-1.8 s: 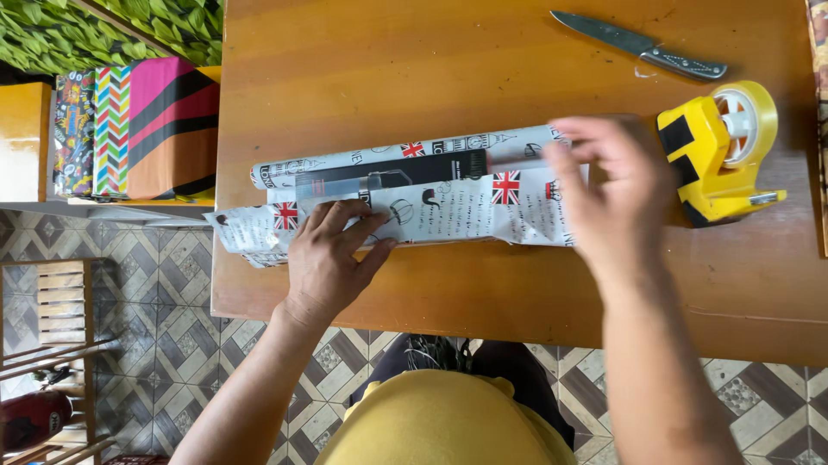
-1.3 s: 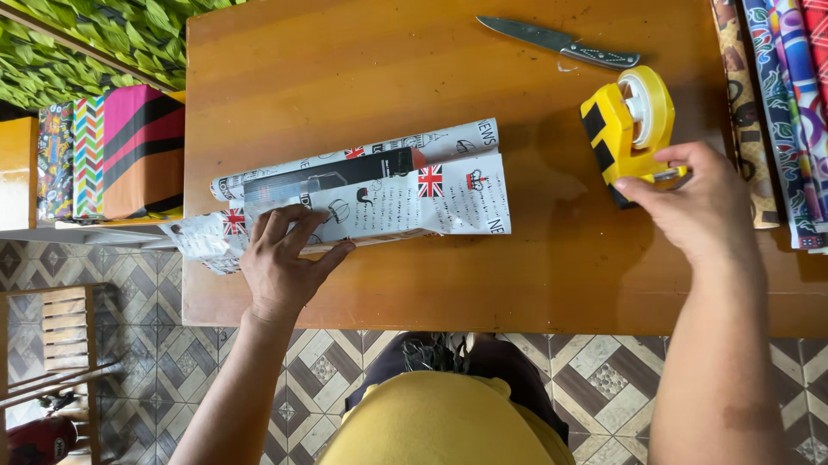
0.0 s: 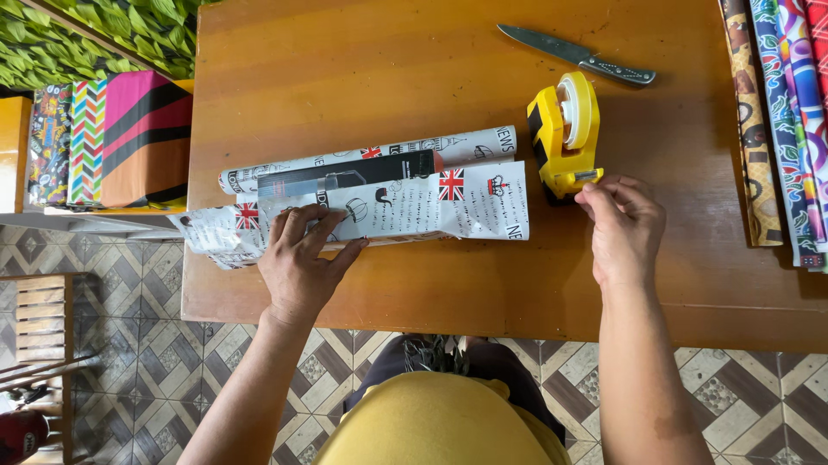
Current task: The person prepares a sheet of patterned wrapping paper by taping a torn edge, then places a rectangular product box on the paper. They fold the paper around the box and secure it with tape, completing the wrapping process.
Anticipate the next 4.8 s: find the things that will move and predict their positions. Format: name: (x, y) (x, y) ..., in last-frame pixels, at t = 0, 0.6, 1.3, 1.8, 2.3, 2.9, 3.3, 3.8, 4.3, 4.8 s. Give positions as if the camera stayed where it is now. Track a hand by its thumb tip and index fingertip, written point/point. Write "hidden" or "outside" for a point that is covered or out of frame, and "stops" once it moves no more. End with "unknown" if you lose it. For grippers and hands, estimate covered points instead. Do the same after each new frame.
black rectangular product box: (345, 176) (347, 181) (382, 184) stops
piece of clear tape: hidden (589, 189) (342, 213) (309, 201) (308, 199) (307, 201) (308, 201) (299, 208) (295, 219) (293, 219)
left hand: (359, 240)/(340, 216) (361, 244)/(341, 218) (327, 229)/(336, 218) (290, 208)/(304, 198) (300, 208)/(310, 210) (297, 210)/(307, 212) (297, 210)/(306, 198) (286, 222)/(281, 226) stops
right hand: (588, 186)/(590, 192) (586, 195)/(588, 200) (375, 228)/(353, 220) (318, 200)/(302, 197) (317, 201)/(297, 191) (316, 193)/(308, 194) (309, 191)/(313, 197) (303, 214)/(309, 211) stops

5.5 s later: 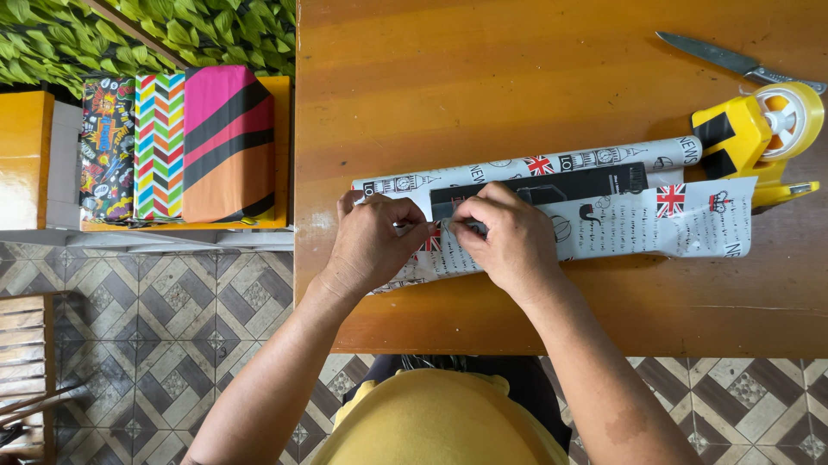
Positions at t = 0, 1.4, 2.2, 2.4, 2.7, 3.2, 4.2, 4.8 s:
London-print wrapping paper: (556, 217) (561, 217) (565, 214) (566, 211) (571, 211) (524, 230) (512, 205) (524, 207)
black rectangular product box: (538, 191) (536, 190) (531, 191) (531, 190) (532, 190) (499, 214) (485, 210) (479, 212)
yellow tape dispenser: (756, 147) (756, 147) (756, 147) (756, 147) (756, 147) (756, 147) (749, 135) outside
left hand: (432, 227)/(420, 235) (438, 261)/(439, 231) (433, 259)/(435, 223) (442, 257)/(440, 222) (472, 251)/(443, 208) (458, 229)/(449, 208) (447, 224)/(448, 205) (447, 223)/(451, 204)
right hand: (453, 224)/(463, 218) (450, 239)/(441, 202) (459, 234)/(446, 204) (458, 236)/(449, 202) (499, 205)/(487, 169) (535, 174)/(526, 176) (660, 160)/(639, 157) (525, 293)/(519, 200)

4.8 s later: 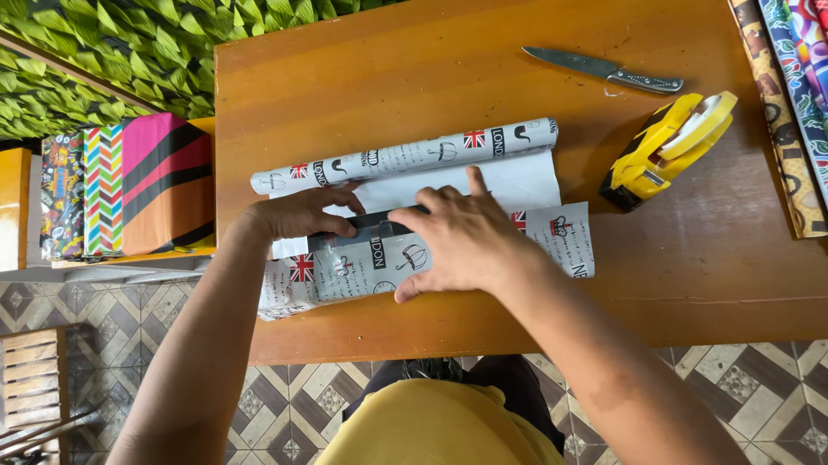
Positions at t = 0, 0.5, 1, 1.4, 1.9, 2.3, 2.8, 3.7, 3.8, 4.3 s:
black rectangular product box: (395, 223) (398, 228) (376, 211) hidden hidden hidden hidden hidden hidden hidden
left hand: (352, 236)/(364, 218) (365, 203)/(366, 192) (373, 188)/(361, 176) (378, 200)/(360, 181) (374, 194)/(351, 173) (370, 195)/(347, 176) (371, 200)/(359, 186) (367, 200)/(361, 191) (368, 202)/(363, 190) (391, 190)/(387, 169)
right hand: (410, 290)/(402, 205) (439, 287)/(398, 215) (416, 261)/(404, 208) (414, 234)/(426, 184) (466, 216)/(509, 206) (592, 166)/(586, 170) (560, 200)/(559, 179) (460, 206)/(476, 178) (390, 240)/(402, 185) (379, 283)/(392, 208)

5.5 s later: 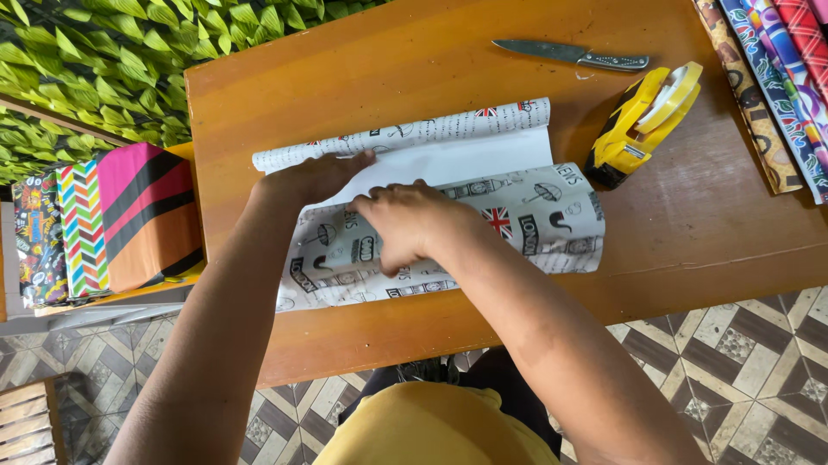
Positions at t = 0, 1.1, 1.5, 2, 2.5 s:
London-print wrapping paper: (433, 209) (407, 208) stops
left hand: (374, 156)/(356, 132) (378, 163)/(376, 132) (358, 171)/(369, 135) (370, 166)/(369, 144) (361, 155)/(361, 153)
right hand: (397, 267)/(364, 209) (379, 219)/(397, 173) (374, 212)/(423, 174) (379, 222)/(425, 158) (383, 212)/(434, 166)

